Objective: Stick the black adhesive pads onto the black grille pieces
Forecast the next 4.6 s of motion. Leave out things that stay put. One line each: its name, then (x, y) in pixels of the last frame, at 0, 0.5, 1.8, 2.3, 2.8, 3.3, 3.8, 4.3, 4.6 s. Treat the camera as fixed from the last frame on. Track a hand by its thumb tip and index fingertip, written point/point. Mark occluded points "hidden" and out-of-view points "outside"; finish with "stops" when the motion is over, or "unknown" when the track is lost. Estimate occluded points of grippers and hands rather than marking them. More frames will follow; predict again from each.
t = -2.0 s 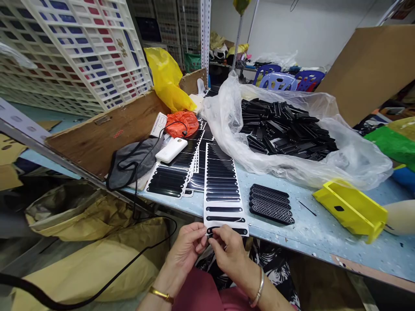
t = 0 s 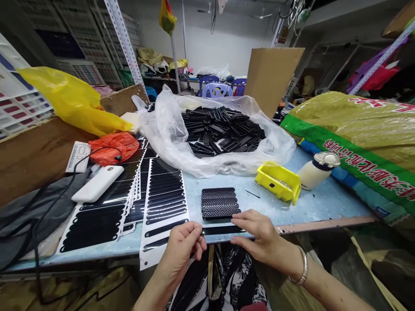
black grille piece: (220, 214) (220, 214) (217, 220) (215, 220) stops
black adhesive pad: (221, 230) (218, 219) (215, 207) (207, 209) (205, 209) (205, 208) (207, 207) stops
left hand: (206, 225)/(203, 237) (208, 221)/(206, 232) (203, 224)/(207, 218) (202, 224)/(203, 217) stops
right hand: (234, 236)/(230, 224) (234, 229)/(231, 234) (233, 216)/(231, 213) (228, 218)/(225, 215) (227, 220)/(223, 217) (225, 219)/(224, 219) stops

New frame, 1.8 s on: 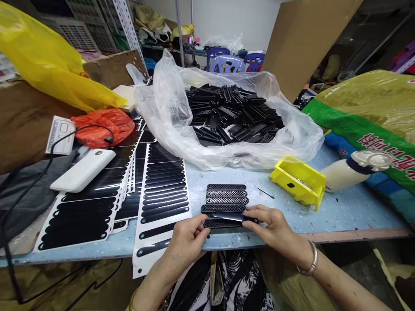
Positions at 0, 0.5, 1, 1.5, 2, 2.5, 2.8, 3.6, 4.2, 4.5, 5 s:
black adhesive pad: (228, 218) (222, 223) (220, 223) (220, 223) (221, 223) (220, 223) (220, 222) (223, 222) stops
left hand: (208, 228)/(212, 220) (207, 229)/(208, 218) (206, 228)/(208, 219) (207, 227)/(208, 219) (208, 226)/(208, 219) (209, 224)/(208, 218) (210, 224)/(208, 218) (210, 217)/(206, 219) stops
right hand: (245, 222)/(242, 217) (240, 226)/(236, 221) (238, 227)/(234, 223) (235, 226)/(233, 224) (236, 225)/(233, 225) (236, 224)/(233, 226) (236, 224)/(234, 226) (236, 224)/(235, 222) (237, 228)/(233, 221) (239, 230)/(233, 220) (239, 231)/(234, 219)

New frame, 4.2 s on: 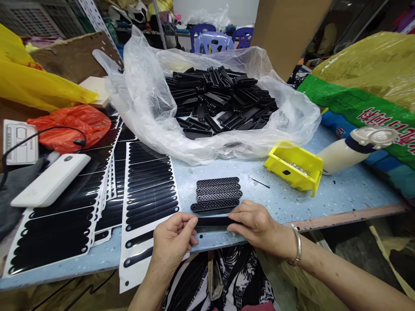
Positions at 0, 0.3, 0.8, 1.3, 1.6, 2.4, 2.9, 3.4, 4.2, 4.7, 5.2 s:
black grille piece: (213, 223) (214, 223) (216, 223) (218, 223) (219, 224) (218, 225) (215, 223) (215, 222) (215, 216) (209, 232) (211, 232)
black adhesive pad: (213, 221) (214, 221) (216, 221) (218, 221) (219, 222) (218, 223) (215, 221) (215, 220) (215, 215) (208, 231) (211, 229)
left hand: (200, 216)/(197, 220) (199, 217)/(197, 221) (201, 216)/(197, 219) (201, 217)/(197, 219) (201, 217)/(197, 220) (201, 219)/(198, 221) (199, 220)/(197, 220) (195, 221)/(198, 215) (216, 263)/(232, 250) (212, 225)/(194, 227) (192, 219)/(197, 217)
right hand: (229, 227)/(225, 219) (231, 229)/(225, 218) (231, 230)/(226, 217) (233, 230)/(230, 214) (234, 226)/(241, 210) (234, 220)/(237, 211) (232, 211)/(239, 222) (240, 206)/(240, 219) (230, 206)/(239, 221) (231, 220)/(229, 228) (230, 218)/(232, 233)

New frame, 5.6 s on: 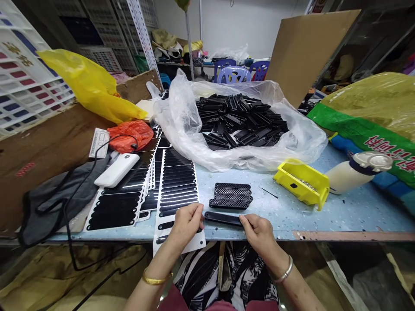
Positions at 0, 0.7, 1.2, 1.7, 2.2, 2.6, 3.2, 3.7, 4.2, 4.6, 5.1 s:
black adhesive pad: (165, 238) (165, 238) (165, 238) (165, 238) (165, 238) (165, 238) (165, 238) (156, 262) (163, 260) (205, 240) (216, 256)
white backing sheet of black pads: (178, 195) (178, 195) (178, 195) (178, 195) (178, 195) (178, 195) (177, 208) (178, 208) (178, 208) (178, 205) (178, 200)
left hand: (206, 206)/(208, 215) (203, 214)/(208, 205) (204, 227)/(219, 215) (209, 227)/(219, 215) (208, 226)/(217, 214) unknown
right hand: (242, 214)/(244, 230) (264, 217)/(257, 213) (257, 225)/(245, 213) (249, 214)/(248, 215) (248, 208)/(248, 217) (240, 239)/(240, 249) (190, 245)/(189, 254) (169, 264)/(168, 274) (160, 259)/(165, 267) (231, 233)/(233, 235) (254, 250)/(245, 246)

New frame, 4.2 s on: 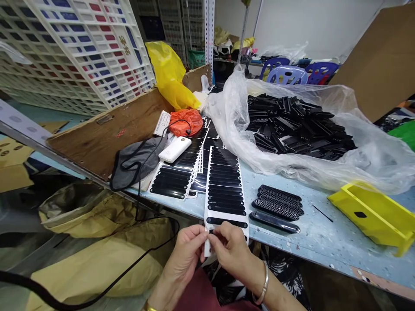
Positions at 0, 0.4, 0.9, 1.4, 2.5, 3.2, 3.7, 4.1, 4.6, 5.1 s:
black adhesive pad: (219, 235) (269, 232) (310, 250) (315, 250) (309, 225) (302, 225) (301, 210) (305, 207) (289, 194) (282, 204)
white backing sheet of black pads: (225, 194) (221, 192) (219, 186) stops
left hand: (213, 230)/(209, 242) (202, 222)/(200, 228) (253, 222)/(254, 245) (272, 232)/(263, 227) (276, 215)/(269, 213) (276, 216)/(269, 213) (256, 214)/(257, 208) (258, 209)/(255, 201) (259, 198)/(261, 198) (261, 206)/(262, 201)
right hand: (210, 233)/(211, 242) (291, 235)/(290, 238) (335, 262)/(328, 253) (350, 268)/(337, 256) (317, 246)/(315, 220) (311, 239)/(301, 232) (307, 224)/(301, 220) (310, 222)/(303, 218) (297, 209)/(292, 207) (296, 216)/(290, 212)

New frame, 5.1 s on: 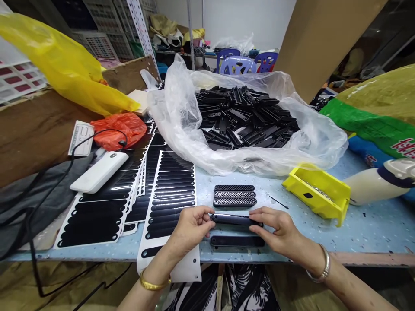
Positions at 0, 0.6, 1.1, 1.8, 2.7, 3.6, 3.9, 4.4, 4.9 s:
left hand: (216, 223)/(217, 214) (215, 222)/(217, 214) (216, 220)/(216, 215) (218, 219)/(216, 214) (215, 202)/(215, 210) (221, 212)/(217, 215) stops
right hand: (252, 225)/(247, 221) (250, 224)/(245, 223) (249, 223)/(245, 222) (250, 221)/(245, 222) (250, 225)/(247, 228) (249, 225)/(248, 229) (249, 225)/(247, 228) (249, 228)/(245, 221) (250, 230)/(245, 221)

